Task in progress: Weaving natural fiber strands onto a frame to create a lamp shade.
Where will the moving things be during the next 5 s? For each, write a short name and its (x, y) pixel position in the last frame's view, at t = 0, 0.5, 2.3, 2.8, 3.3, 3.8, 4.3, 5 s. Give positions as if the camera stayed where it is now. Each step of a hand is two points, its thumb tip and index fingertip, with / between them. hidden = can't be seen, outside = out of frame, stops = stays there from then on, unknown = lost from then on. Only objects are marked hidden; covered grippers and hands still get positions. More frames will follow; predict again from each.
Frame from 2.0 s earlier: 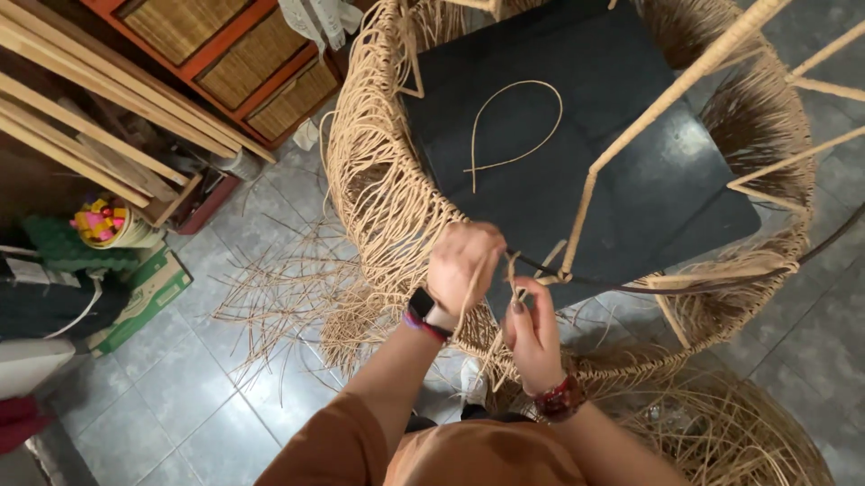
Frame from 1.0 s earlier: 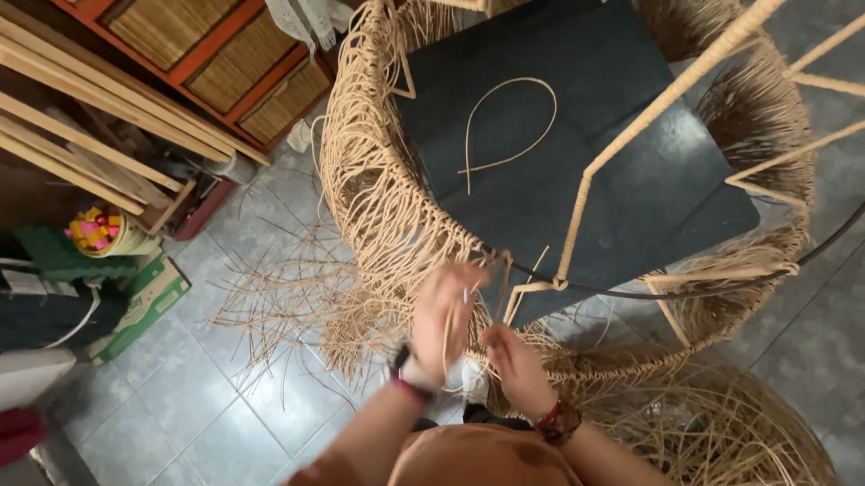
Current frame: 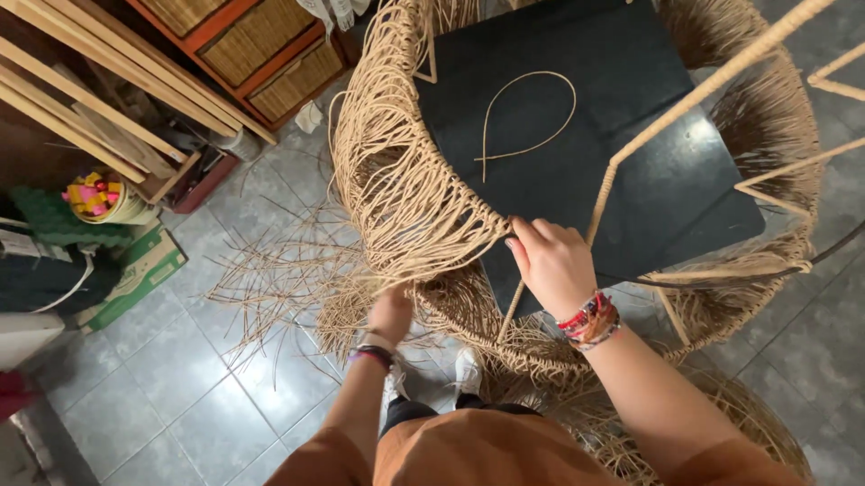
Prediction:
left hand: (412, 305)/(420, 283) (558, 396)/(573, 390) outside outside outside outside outside outside
right hand: (511, 240)/(514, 223) (548, 402)/(568, 371) outside outside outside outside outside outside

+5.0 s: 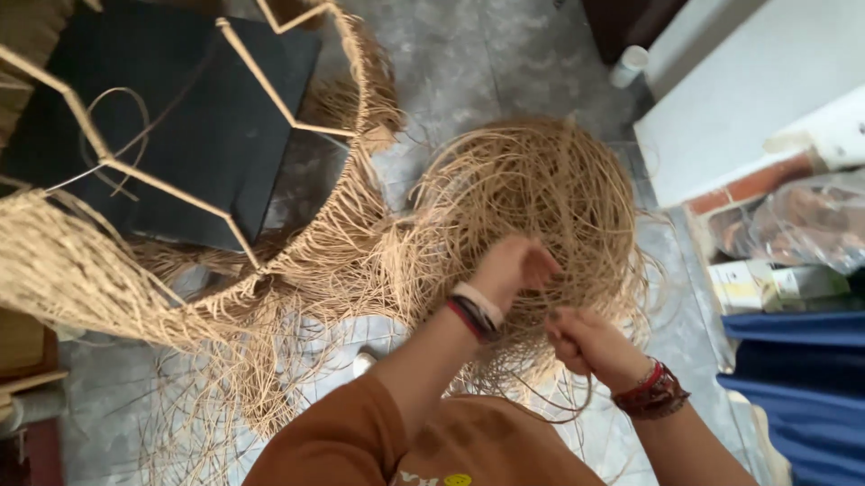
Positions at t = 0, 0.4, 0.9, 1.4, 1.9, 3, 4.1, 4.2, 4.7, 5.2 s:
long tan fiber strand: (551, 321) (565, 278) (539, 298) (340, 305) (225, 341) (114, 363) (90, 333) (110, 316) (51, 289) (116, 245)
left hand: (535, 243)/(560, 264) (566, 241)/(587, 247) (521, 221)/(533, 241) (278, 287)/(314, 267) (165, 350)/(203, 336) (89, 411)/(81, 389) (39, 393)/(25, 431) (72, 403)/(49, 389) (59, 303)/outside (121, 271)/(90, 250)
right hand: (554, 315)/(556, 337) (562, 294)/(560, 310) (531, 305)/(537, 325) (392, 316)/(386, 339) (287, 340)/(291, 360) (156, 344)/(167, 343) (135, 305)/(166, 310) (142, 293)/(173, 299) (102, 253)/(121, 259) (119, 225)/(127, 234)

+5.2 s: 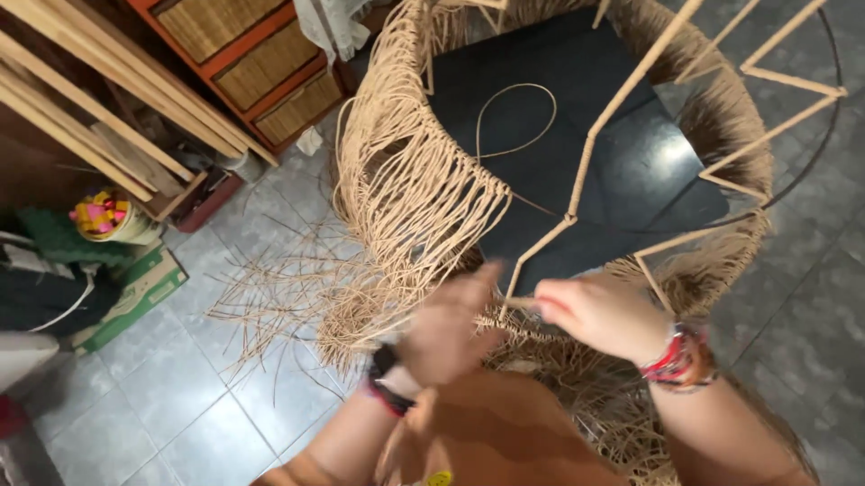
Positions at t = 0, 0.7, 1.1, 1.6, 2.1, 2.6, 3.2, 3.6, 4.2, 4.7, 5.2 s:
long tan fiber strand: (520, 302) (505, 279) (551, 261) (519, 206) (531, 242) (542, 238) (517, 248) (514, 256) (514, 239) stops
left hand: (502, 322)/(499, 281) (468, 282)/(475, 284) (481, 249)/(508, 239) (534, 235)/(524, 200) (520, 281)/(523, 274) (541, 227)/(535, 211) (500, 279)/(499, 292) (521, 315)/(510, 324) (521, 328)/(510, 341) (509, 313)/(498, 325) (508, 312)/(499, 314)
right hand: (548, 303)/(531, 299) (555, 286)/(540, 284) (580, 226)/(562, 217) (536, 198)/(539, 194) (536, 273)/(525, 256) (550, 252)/(547, 245) (524, 248)/(528, 249) (520, 243)/(520, 250) (515, 239)/(511, 240) (512, 239)/(505, 241) (509, 241)/(503, 240)

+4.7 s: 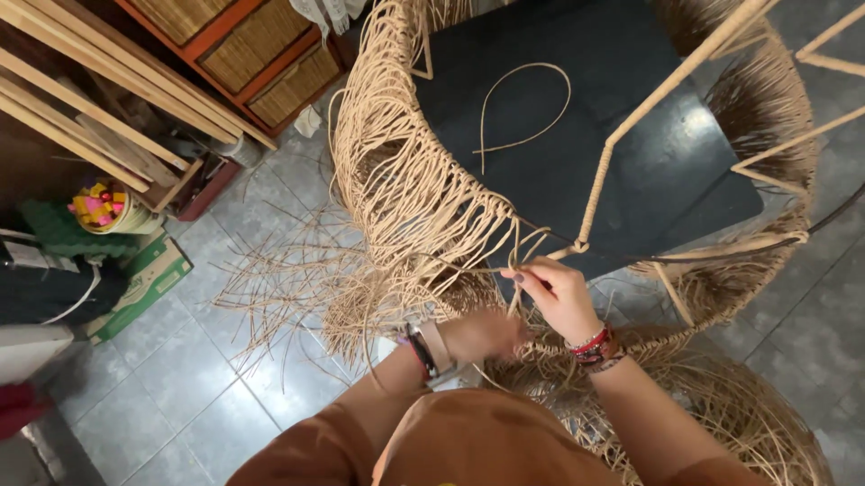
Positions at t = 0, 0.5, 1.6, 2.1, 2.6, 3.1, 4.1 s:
long tan fiber strand: (515, 270) (513, 266) (514, 259) (511, 258) (503, 256) (516, 257) (518, 254)
left hand: (512, 340)/(500, 351) (510, 339)/(501, 339) (486, 348)/(487, 346) (474, 346)/(463, 366) (470, 309)/(472, 322) (510, 262)/(513, 266) (523, 149)/(525, 151)
right hand: (514, 270)/(507, 271) (512, 272)/(505, 269) (512, 268)/(507, 265) (509, 272)/(502, 270) (503, 265)/(499, 264) (517, 271)/(508, 279) (530, 290)/(520, 291)

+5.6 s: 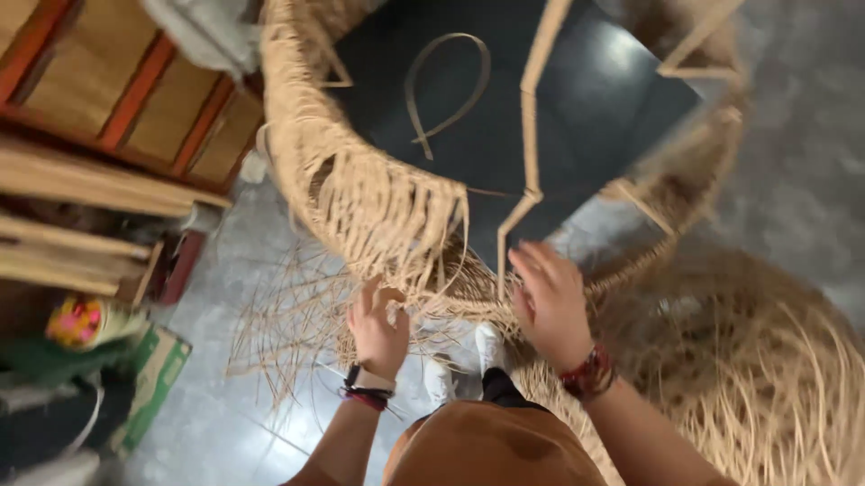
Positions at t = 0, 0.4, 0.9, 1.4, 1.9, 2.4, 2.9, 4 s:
long tan fiber strand: hidden hidden (733, 402) (798, 450) outside outside outside outside
left hand: (400, 314)/(406, 305) (640, 419)/(659, 400) (698, 425)/(707, 418) outside outside outside outside outside
right hand: (517, 283)/(510, 251) (629, 422)/(640, 389) (720, 412)/(729, 399) (793, 463)/(791, 451) outside outside outside outside

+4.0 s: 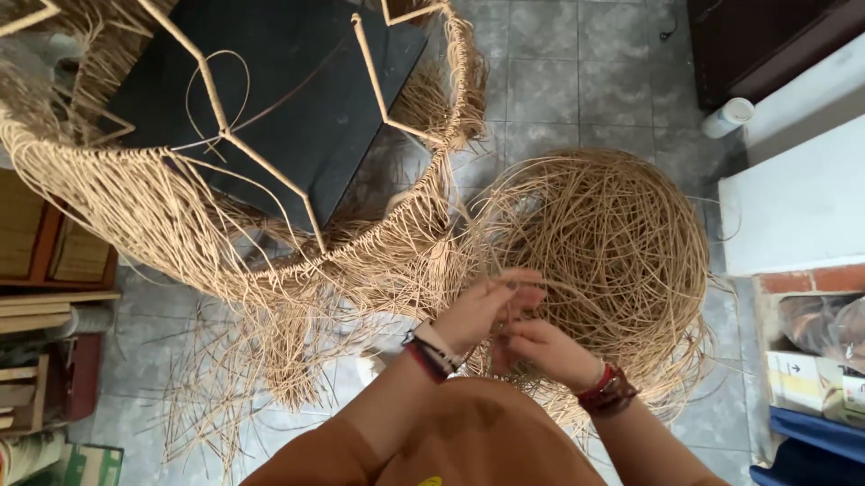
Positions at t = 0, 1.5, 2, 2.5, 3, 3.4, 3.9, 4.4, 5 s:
long tan fiber strand: (511, 311) (403, 309) (391, 310) (359, 307) (351, 300) (334, 297) (324, 318) (342, 320) (331, 344)
left hand: (516, 286)/(541, 283) (410, 305)/(427, 326) (384, 301)/(402, 321) (348, 307)/(368, 278) (383, 313)/(400, 343) (342, 324)/(341, 299) (308, 313)/(336, 322) (264, 364)/(271, 384) (315, 395)/(248, 345)
right hand: (502, 347)/(492, 345) (432, 313)/(421, 322) (405, 332)/(393, 330) (388, 318)/(382, 332) (343, 300)/(324, 313) (340, 292)/(333, 319) (343, 324)/(366, 353) (413, 292)/(410, 298) (375, 315)/(387, 319)

